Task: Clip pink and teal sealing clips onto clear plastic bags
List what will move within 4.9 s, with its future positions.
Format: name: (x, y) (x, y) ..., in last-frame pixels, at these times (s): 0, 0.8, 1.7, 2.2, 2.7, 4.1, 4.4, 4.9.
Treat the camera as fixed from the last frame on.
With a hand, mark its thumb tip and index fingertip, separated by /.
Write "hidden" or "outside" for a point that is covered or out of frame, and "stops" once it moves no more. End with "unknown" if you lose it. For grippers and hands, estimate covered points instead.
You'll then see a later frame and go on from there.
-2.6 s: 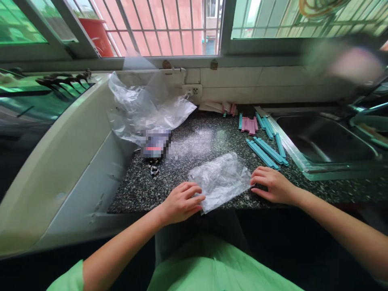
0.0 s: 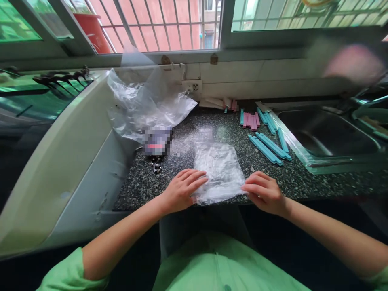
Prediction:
small clear plastic bag: (218, 173) (219, 174) (214, 157) (214, 157) (215, 156) (225, 177) (226, 167) (227, 166)
left hand: (199, 190)/(207, 181) (201, 174)/(204, 164) (199, 164)/(198, 154) (208, 173)/(207, 170) (206, 167)/(205, 170) (211, 176)/(216, 178) (214, 167)/(210, 174) (224, 175)/(223, 172)
right hand: (246, 190)/(241, 191) (236, 172)/(234, 174) (231, 164)/(230, 165) (224, 169)/(223, 168) (224, 173)/(224, 167) (238, 179)/(237, 182) (236, 172)/(243, 181) (235, 176)/(239, 176)

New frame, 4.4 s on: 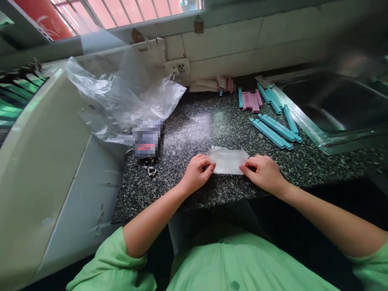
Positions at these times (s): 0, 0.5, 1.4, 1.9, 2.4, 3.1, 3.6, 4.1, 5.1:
small clear plastic bag: (228, 161) (228, 160) (207, 145) (204, 158) (208, 146) (204, 155) (200, 155) (198, 152) (198, 159)
pink sealing clip: hidden hidden hidden hidden hidden hidden (256, 100) (244, 91) (199, 140)
left hand: (213, 163)/(211, 171) (226, 171)/(225, 167) (202, 137)/(202, 135) (200, 141)/(198, 145) (209, 151)/(208, 147) (205, 145)/(203, 150) (201, 144)/(201, 147) (198, 142)/(197, 142) (199, 142)/(200, 146)
right hand: (240, 165)/(247, 173) (239, 169)/(243, 169) (215, 135)/(217, 137) (211, 145)/(215, 149) (216, 138)/(220, 141) (229, 119)/(231, 123) (256, 104)/(261, 104) (248, 100)/(251, 101) (214, 145)/(212, 143)

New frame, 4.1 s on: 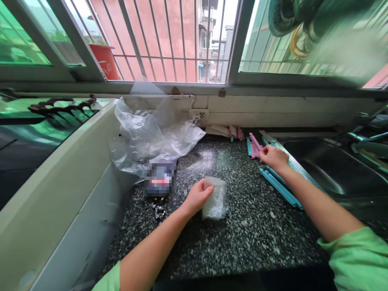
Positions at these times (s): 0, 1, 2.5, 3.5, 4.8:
small clear plastic bag: (215, 198) (216, 207) (215, 199) (211, 203) (213, 202)
pink sealing clip: (256, 144) (218, 186) (224, 185) (221, 188) (221, 187)
left hand: (217, 187)/(214, 186) (220, 189)/(217, 191) (213, 182)/(215, 184) (210, 177)/(211, 187) (210, 178)/(210, 187)
right hand: (260, 152)/(262, 153) (232, 194)/(231, 191) (236, 190)/(235, 189) (234, 194)/(232, 194) (235, 192)/(231, 191)

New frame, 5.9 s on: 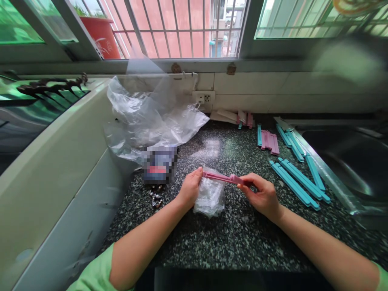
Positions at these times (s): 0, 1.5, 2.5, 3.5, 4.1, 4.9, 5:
small clear plastic bag: (210, 194) (209, 192) (217, 191) (215, 188) (215, 189) stops
pink sealing clip: (222, 178) (242, 180) (237, 177) (237, 181) stops
left hand: (205, 168)/(208, 177) (202, 166)/(205, 176) (215, 180)/(215, 176) (213, 175)/(204, 159) (213, 176)/(213, 177) stops

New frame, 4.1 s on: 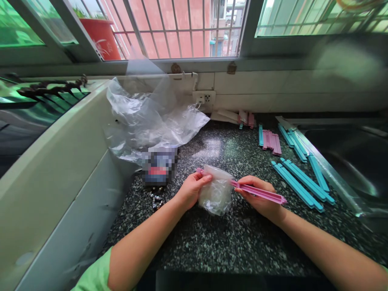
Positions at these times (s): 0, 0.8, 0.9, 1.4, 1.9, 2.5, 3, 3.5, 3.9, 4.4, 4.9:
small clear plastic bag: (216, 191) (218, 192) (218, 193) (218, 193) (219, 193) (219, 194) (218, 194) (218, 193) (216, 195) (218, 201) (219, 201)
pink sealing clip: (236, 184) (235, 182) (235, 182) (225, 178) (223, 178) (221, 179) (220, 178) (219, 179) (222, 182) (223, 186) (223, 186)
left hand: (214, 177)/(214, 178) (215, 179)/(214, 180) (215, 179)/(215, 180) (216, 179)/(216, 181) (218, 180)/(218, 181) (220, 182)/(218, 183) (219, 181)/(217, 183) (221, 182)/(217, 182) (215, 177)/(214, 184) (219, 182)/(214, 193) (219, 182)/(215, 190)
right hand: (237, 190)/(237, 186) (241, 188)/(242, 185) (240, 188)/(240, 186) (241, 187)/(237, 182) (240, 185)/(235, 181) (239, 185)/(232, 180) (239, 184)/(232, 180) (239, 185)/(232, 181) (235, 190)/(233, 180) (234, 190)/(235, 192) (234, 189)/(235, 191)

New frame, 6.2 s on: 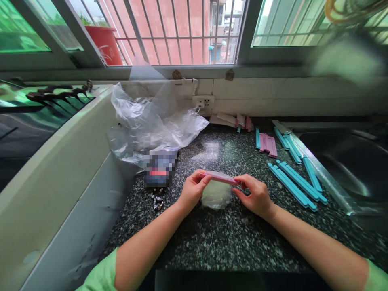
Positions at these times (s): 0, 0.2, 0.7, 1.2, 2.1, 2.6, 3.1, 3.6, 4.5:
small clear plastic bag: (217, 192) (214, 191) (228, 134) (238, 118) (230, 118) stops
pink sealing clip: (221, 179) (219, 179) (237, 130) (246, 119) stops
clear plastic bag: hidden hidden hidden hidden hidden (141, 120) (128, 110) (211, 150) (250, 204)
left hand: (213, 176)/(212, 179) (212, 173)/(209, 177) (221, 144)/(218, 139) (231, 135)/(227, 124) (203, 155)/(199, 145) (132, 134)/(126, 125) (141, 135)/(131, 117) (158, 142)/(158, 132) (248, 233)/(259, 224)
right hand: (233, 188)/(232, 182) (230, 186)/(230, 183) (241, 143)/(241, 143) (243, 125)/(245, 129) (208, 127)/(208, 128) (135, 131)/(127, 123) (152, 116)/(140, 99) (264, 126)/(256, 126) (269, 155)/(264, 153)

